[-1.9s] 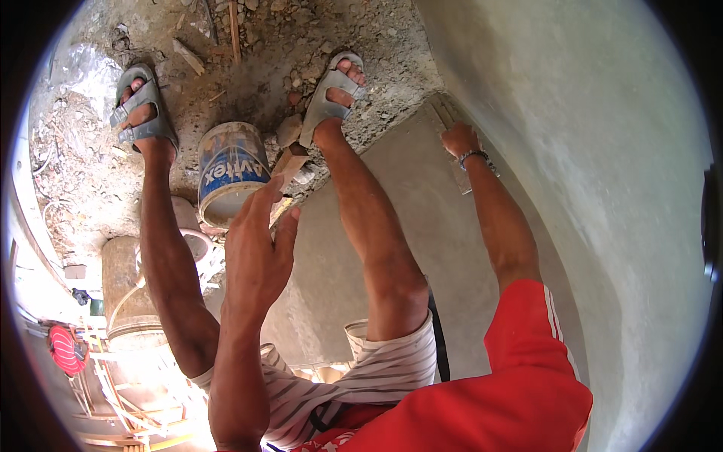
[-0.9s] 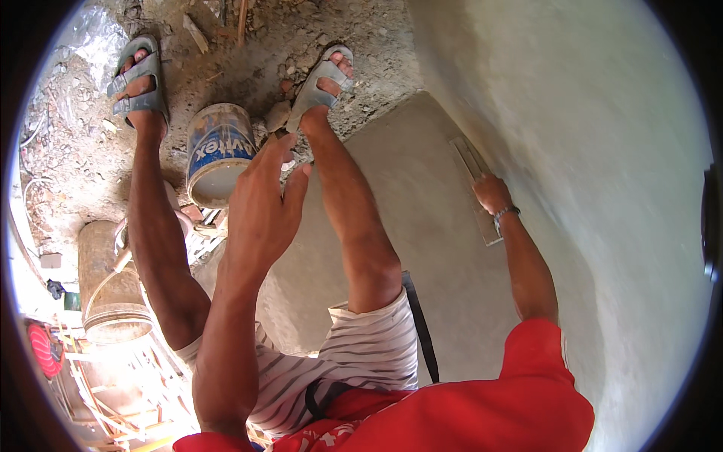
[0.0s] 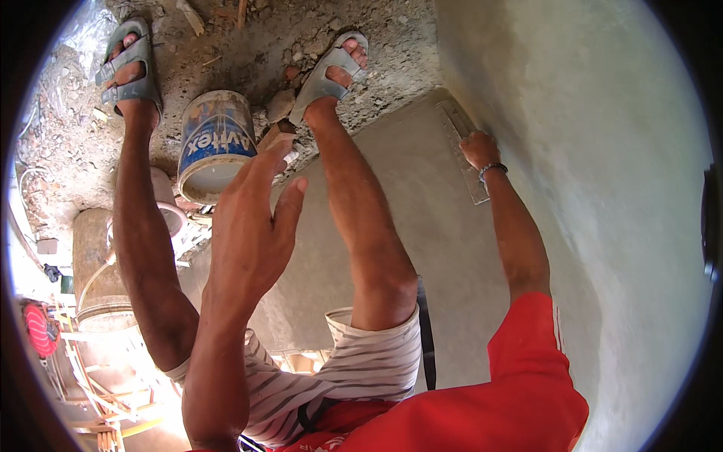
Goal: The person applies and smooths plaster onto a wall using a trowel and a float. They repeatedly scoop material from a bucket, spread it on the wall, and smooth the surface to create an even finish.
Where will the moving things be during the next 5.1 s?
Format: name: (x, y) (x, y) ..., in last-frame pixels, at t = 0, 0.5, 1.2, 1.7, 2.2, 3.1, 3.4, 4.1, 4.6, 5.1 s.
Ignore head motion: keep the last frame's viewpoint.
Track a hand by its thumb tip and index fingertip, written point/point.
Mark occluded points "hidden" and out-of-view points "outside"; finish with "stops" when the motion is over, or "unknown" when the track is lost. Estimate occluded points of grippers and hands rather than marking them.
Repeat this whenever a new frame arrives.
rectangular steel finishing trowel: (468, 153) (457, 152) (456, 139) (453, 141) (456, 156) (481, 170) (448, 193) (457, 162) (460, 138) (459, 145)
right hand: (463, 141)/(471, 140) (444, 143)/(452, 144) (453, 128)/(460, 129) (440, 130)/(447, 132) (449, 138)/(455, 143) (476, 156)/(479, 159) (449, 178)/(454, 179) (453, 148)/(458, 150) (449, 130)/(455, 132) (449, 136)/(455, 136)

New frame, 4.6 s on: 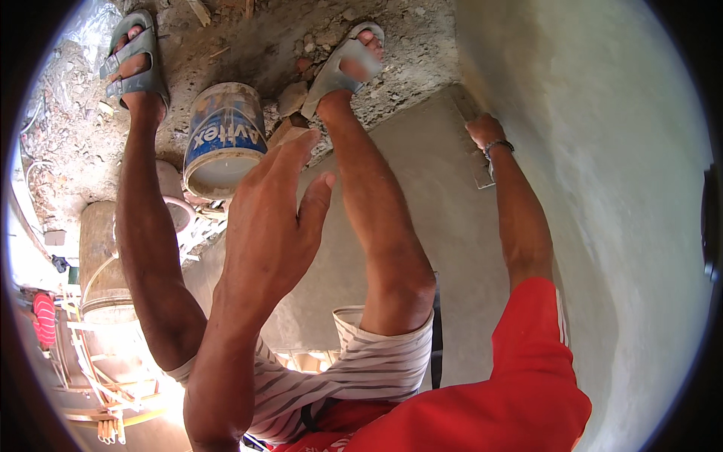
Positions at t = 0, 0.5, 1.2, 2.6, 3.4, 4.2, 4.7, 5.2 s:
rectangular steel finishing trowel: (477, 137) (476, 143) (448, 163) (449, 132) (531, 255) (516, 212) (465, 221) (451, 196)
left hand: (323, 178)/(311, 139) (325, 179)/(312, 141) (326, 184)/(312, 141) (334, 184)/(323, 140) (341, 172)/(330, 124) (339, 183)/(328, 139) stops
right hand: (466, 128)/(472, 130) (466, 135)/(471, 135) (435, 149)/(441, 154) (443, 128)/(447, 130) (534, 255)/(539, 248) (520, 203)/(524, 199) (463, 211)/(468, 211) (454, 182)/(461, 182)

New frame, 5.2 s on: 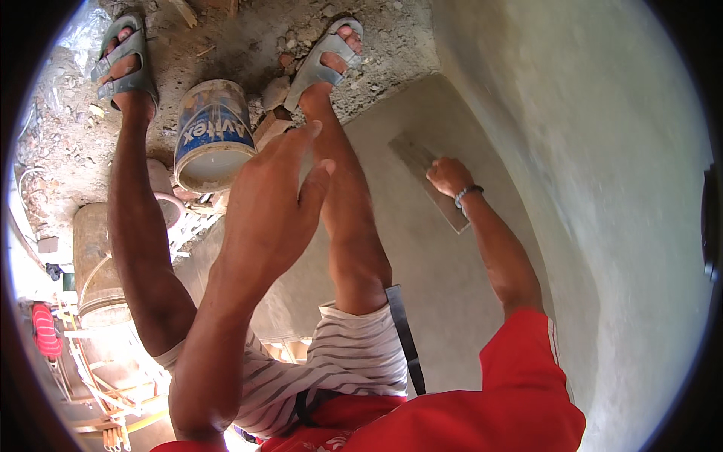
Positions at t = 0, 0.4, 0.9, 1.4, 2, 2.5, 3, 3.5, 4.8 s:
rectangular steel finishing trowel: (434, 180) (463, 153) (461, 129) (434, 145) (442, 129) (421, 161) (404, 189) (470, 135) (456, 123)
right hand: (436, 166)/(443, 166) (453, 142)/(459, 141) (456, 118)/(464, 121) (426, 132)/(431, 135) (431, 119)/(437, 121) (410, 149)/(416, 152) (396, 174)/(401, 175) (463, 124)/(468, 127) (447, 112)/(454, 116)

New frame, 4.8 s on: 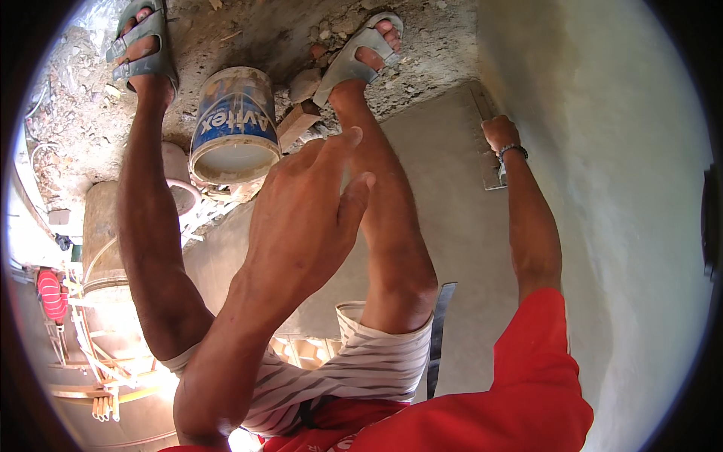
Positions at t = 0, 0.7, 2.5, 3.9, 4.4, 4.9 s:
rectangular steel finishing trowel: (489, 136) (462, 152) (508, 172) (468, 223) (512, 189) (463, 188)
left hand: (359, 179)/(346, 135) (347, 183)/(338, 139) (363, 183)/(354, 135) (373, 182)/(363, 132) (368, 183)/(359, 136) (366, 180)/(356, 135)
right hand: (481, 124)/(487, 128) (450, 137)/(456, 142) (504, 159)/(511, 162) (476, 211)/(481, 212) (510, 180)/(516, 177) (464, 184)/(470, 183)

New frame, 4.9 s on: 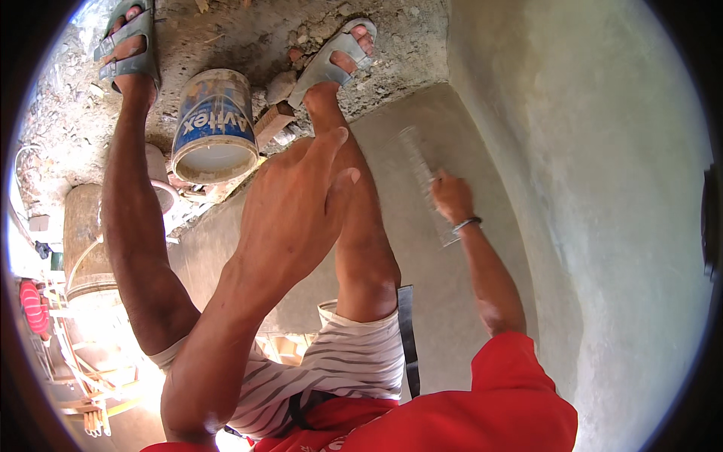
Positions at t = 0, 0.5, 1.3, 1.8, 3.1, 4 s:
rectangular steel finishing trowel: (433, 185) (464, 142) (433, 202) (429, 183) (384, 259) (370, 331)
left hand: (344, 175)/(335, 135) (351, 177)/(342, 141) (336, 183)/(326, 145) (315, 191)/(304, 154) (296, 160)/(292, 120) unknown
right hand: (434, 181)/(439, 180) (460, 132)/(465, 136) (429, 201)/(435, 202) (416, 179)/(422, 183) (371, 240)/(377, 237) (384, 332)/(368, 328)

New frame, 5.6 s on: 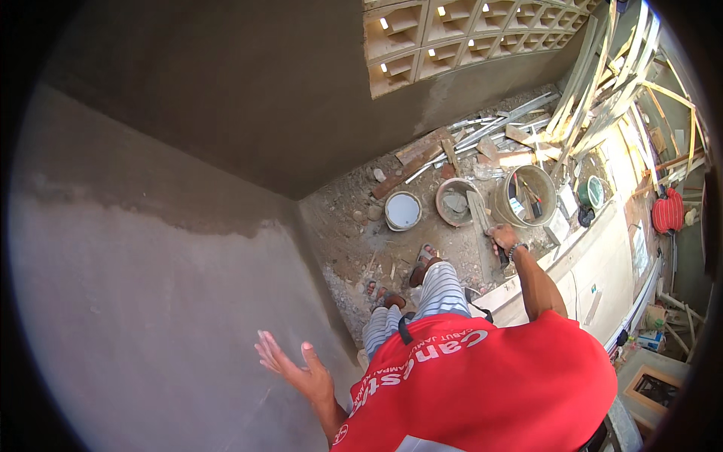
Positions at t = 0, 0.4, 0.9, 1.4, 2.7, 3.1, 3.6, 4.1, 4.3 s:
rectangular steel finishing trowel: (485, 229) (441, 220) (373, 170) (360, 144) (355, 141) (376, 132) (379, 133) (374, 134) (370, 125)
left hand: (303, 345)/(263, 336) (378, 254)/(367, 226) (301, 112)/(284, 94) (286, 103)/(268, 89) (280, 99)/(261, 86) (283, 100)/(264, 87) (289, 102)/(272, 88) (295, 103)/(282, 92) (295, 106)/(282, 94)
right hand: (486, 231)/(489, 236) (445, 217)/(445, 213) (377, 171)/(378, 170) (365, 145)/(369, 142) (363, 143)/(369, 139) (377, 135)/(387, 130) (384, 132)/(388, 130) (374, 136)/(384, 127) (371, 134)/(380, 122)

